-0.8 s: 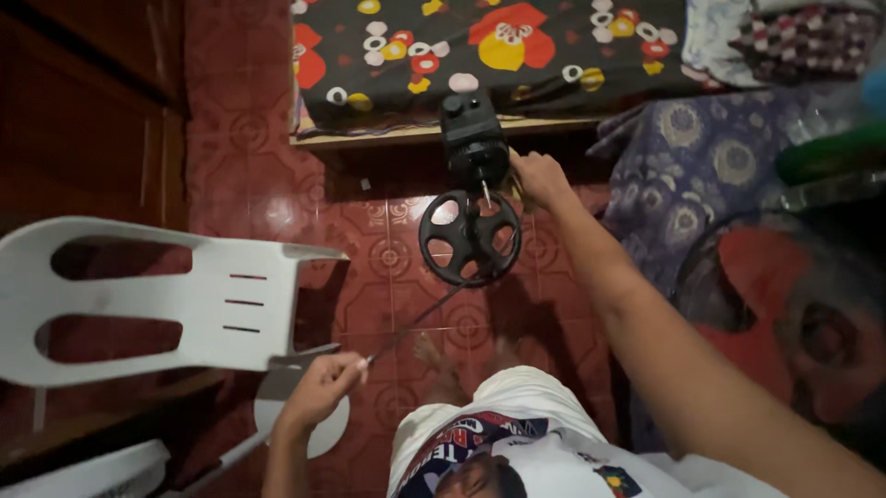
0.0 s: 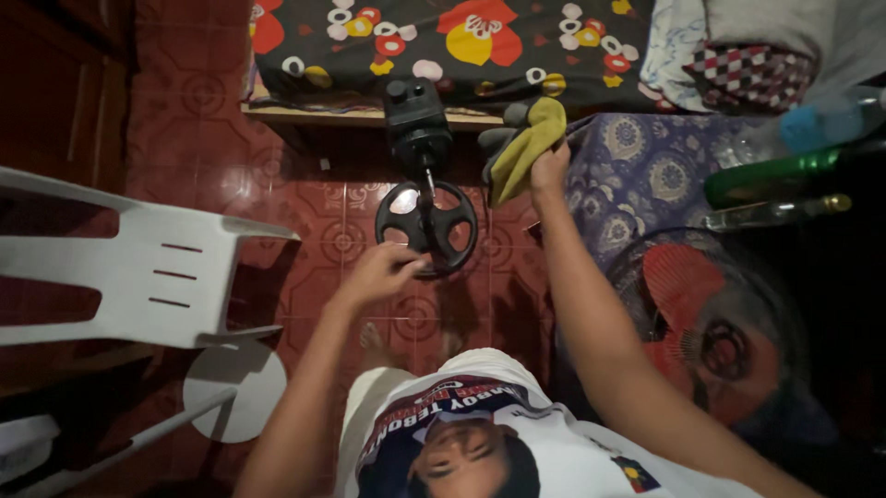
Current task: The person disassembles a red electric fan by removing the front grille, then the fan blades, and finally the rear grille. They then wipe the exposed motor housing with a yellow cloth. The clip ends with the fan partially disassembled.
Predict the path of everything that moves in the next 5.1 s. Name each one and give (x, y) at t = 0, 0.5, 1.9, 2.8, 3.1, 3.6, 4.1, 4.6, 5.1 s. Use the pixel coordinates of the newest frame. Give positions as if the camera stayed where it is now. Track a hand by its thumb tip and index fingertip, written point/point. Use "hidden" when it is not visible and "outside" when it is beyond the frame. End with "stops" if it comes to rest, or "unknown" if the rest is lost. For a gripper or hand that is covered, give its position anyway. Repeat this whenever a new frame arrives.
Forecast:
yellow cloth: (526, 147) (458, 141) (441, 176) (395, 181) (390, 188) (404, 184) (466, 142) (443, 174) (435, 104)
black fan stand with motor housing: (418, 133) (376, 102) (371, 106) (398, 119) (390, 121) (385, 117) (382, 113) stops
black power cord: (426, 263) (393, 275) hidden hidden hidden hidden hidden hidden hidden
left hand: (419, 267)/(419, 261) (368, 140)/(369, 126) (402, 111)/(413, 80) (409, 110)/(422, 82) (409, 110)/(421, 82) (407, 112)/(420, 83) stops
right hand: (542, 135)/(539, 125) (461, 158)/(471, 123) (455, 161)/(454, 160) (392, 159)/(390, 150) (406, 179)/(403, 169) (418, 185)/(424, 179) (448, 157)/(460, 147) (450, 158)/(459, 151) (405, 152)/(435, 105)

